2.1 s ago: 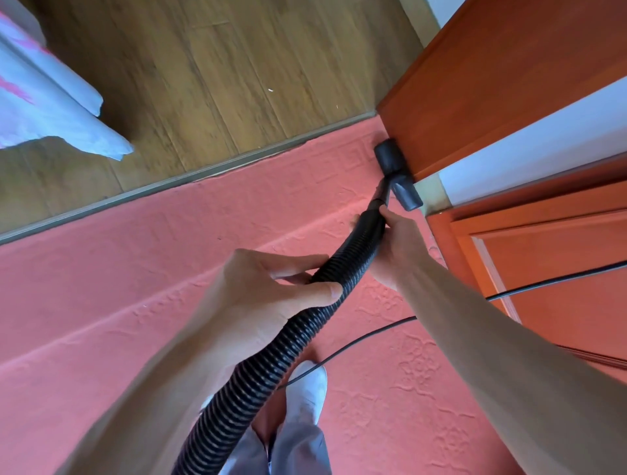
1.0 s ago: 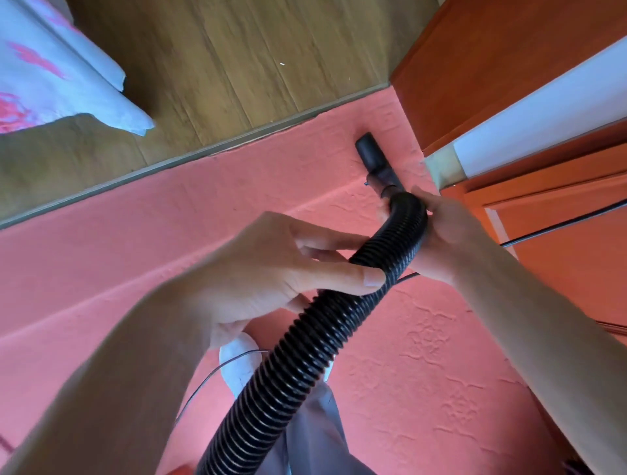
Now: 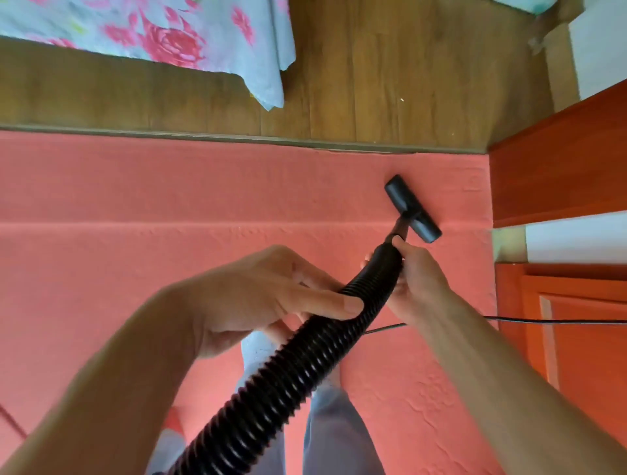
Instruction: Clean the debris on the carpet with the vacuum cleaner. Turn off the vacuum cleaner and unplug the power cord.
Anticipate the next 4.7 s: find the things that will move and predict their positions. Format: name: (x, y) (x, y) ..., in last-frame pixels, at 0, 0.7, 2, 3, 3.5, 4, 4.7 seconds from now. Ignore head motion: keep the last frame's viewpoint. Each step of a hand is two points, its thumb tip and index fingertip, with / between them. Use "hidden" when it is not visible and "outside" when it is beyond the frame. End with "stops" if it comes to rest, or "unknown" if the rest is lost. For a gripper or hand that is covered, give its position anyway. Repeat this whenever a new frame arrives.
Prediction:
black vacuum wand with hose and floor nozzle: (397, 235) (244, 285) outside outside outside outside outside
left hand: (360, 317)/(366, 320) outside outside outside outside outside outside
right hand: (384, 239)/(374, 248) (222, 312)/(229, 321) outside outside outside outside outside

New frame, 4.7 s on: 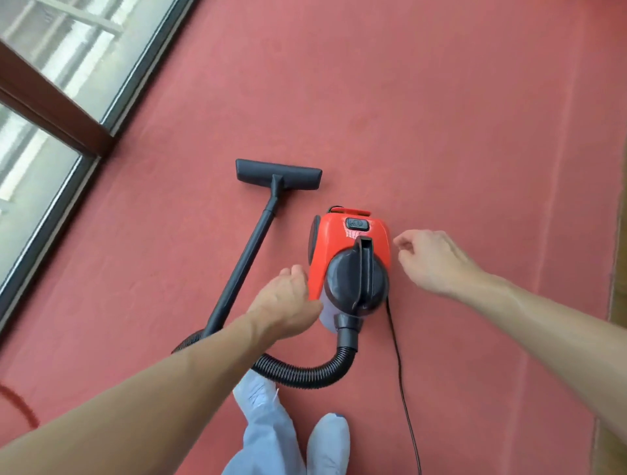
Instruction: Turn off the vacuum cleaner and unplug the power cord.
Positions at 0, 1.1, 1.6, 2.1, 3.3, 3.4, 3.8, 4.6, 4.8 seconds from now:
left hand: (315, 297)/(306, 280) (364, 255)/(370, 258) (365, 255)/(364, 257) (364, 254)/(368, 260) outside unknown
right hand: (407, 252)/(392, 242) (341, 237)/(352, 223) (355, 234)/(355, 230) (359, 236)/(362, 228) outside unknown

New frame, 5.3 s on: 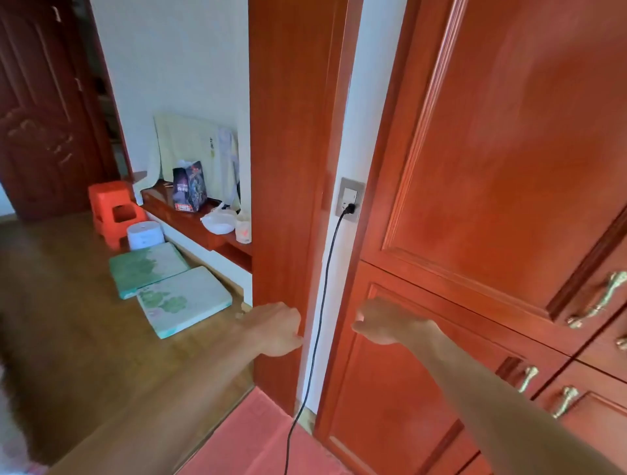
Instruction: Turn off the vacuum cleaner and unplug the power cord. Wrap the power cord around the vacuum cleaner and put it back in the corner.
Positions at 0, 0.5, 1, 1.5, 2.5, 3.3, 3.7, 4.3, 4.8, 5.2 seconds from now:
black power cord with plug: (318, 333) (318, 333) (318, 333) (332, 272) (261, 315) (184, 460) outside outside outside outside
left hand: (301, 332)/(284, 342) (324, 264)/(311, 271) (352, 247)/(344, 234) (338, 228)/(342, 239) (265, 294)/(256, 303) (190, 463)/(196, 468) outside unknown
right hand: (357, 320)/(359, 323) (356, 251)/(366, 259) (350, 224)/(354, 219) (341, 216)/(340, 222) (273, 231)/(262, 235) (282, 419)/(287, 407) outside unknown

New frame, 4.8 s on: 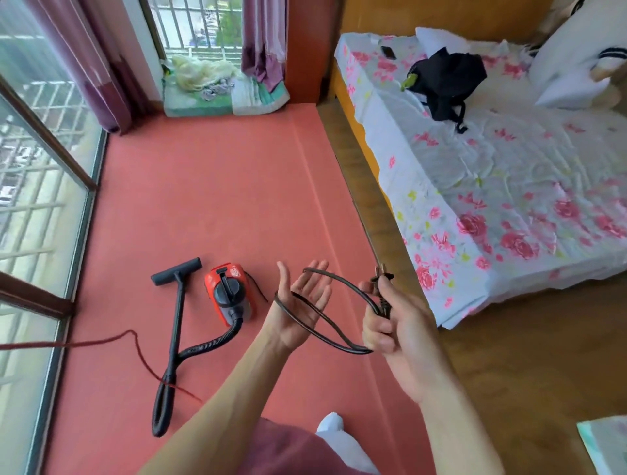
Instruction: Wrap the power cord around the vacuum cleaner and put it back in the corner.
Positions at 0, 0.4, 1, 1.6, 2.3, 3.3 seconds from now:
black power cord with plug: (333, 328) (367, 310) (272, 249) (210, 210) (268, 150) (212, 170)
left hand: (285, 260)/(321, 263) (320, 267)/(320, 274) (239, 218)/(255, 221) (153, 205)/(152, 189) (230, 152)/(248, 141) (200, 164)/(198, 159)
right hand: (381, 276)/(362, 292) (451, 289)/(454, 293) (301, 243)/(297, 241) (247, 164)/(243, 157) (257, 58)/(283, 62) (207, 137)/(206, 134)

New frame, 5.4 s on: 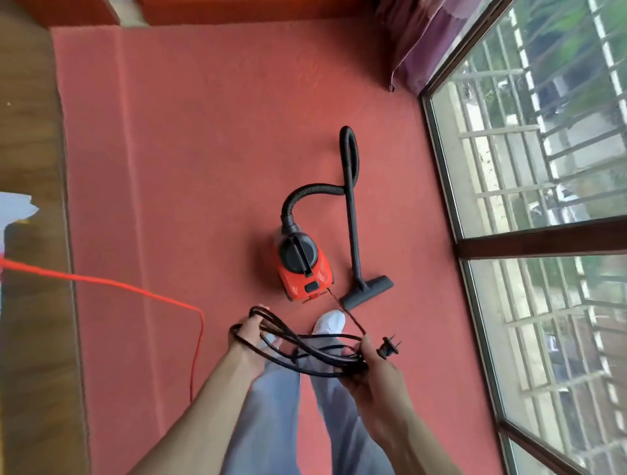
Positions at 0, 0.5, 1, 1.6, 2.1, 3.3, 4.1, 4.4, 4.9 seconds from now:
black power cord with plug: (304, 351) (355, 338) (391, 329) (319, 315) (313, 330) (335, 293) (298, 271) (299, 266) (301, 257)

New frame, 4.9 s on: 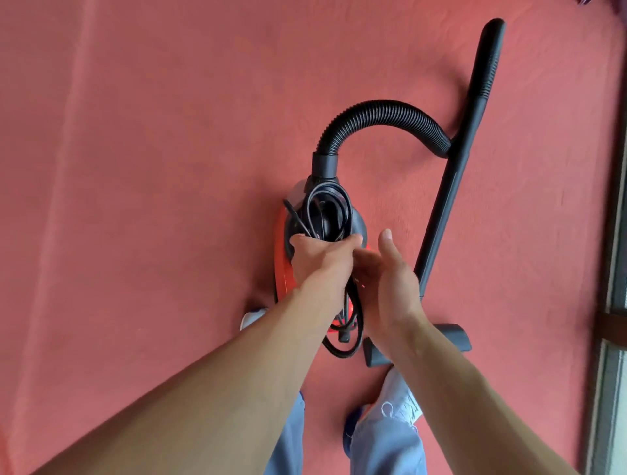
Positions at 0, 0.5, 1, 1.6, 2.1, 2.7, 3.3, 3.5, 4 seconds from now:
black vacuum wand with hose and floor nozzle: (451, 186) (451, 186) (424, 189) (477, 134) hidden hidden hidden hidden hidden
red canister vacuum cleaner body: (319, 250) (323, 256) (322, 255) (319, 269) outside hidden hidden hidden hidden
black power cord with plug: (331, 250) (328, 230) (326, 231) (320, 290) hidden hidden hidden hidden hidden
left hand: (365, 232)/(329, 238) (337, 239)/(313, 231) (330, 242)/(315, 233) (342, 294)/(346, 301) unknown
right hand: (378, 234)/(336, 251) (418, 279)/(424, 271) (381, 255)/(390, 249) (454, 258)/(464, 246) unknown

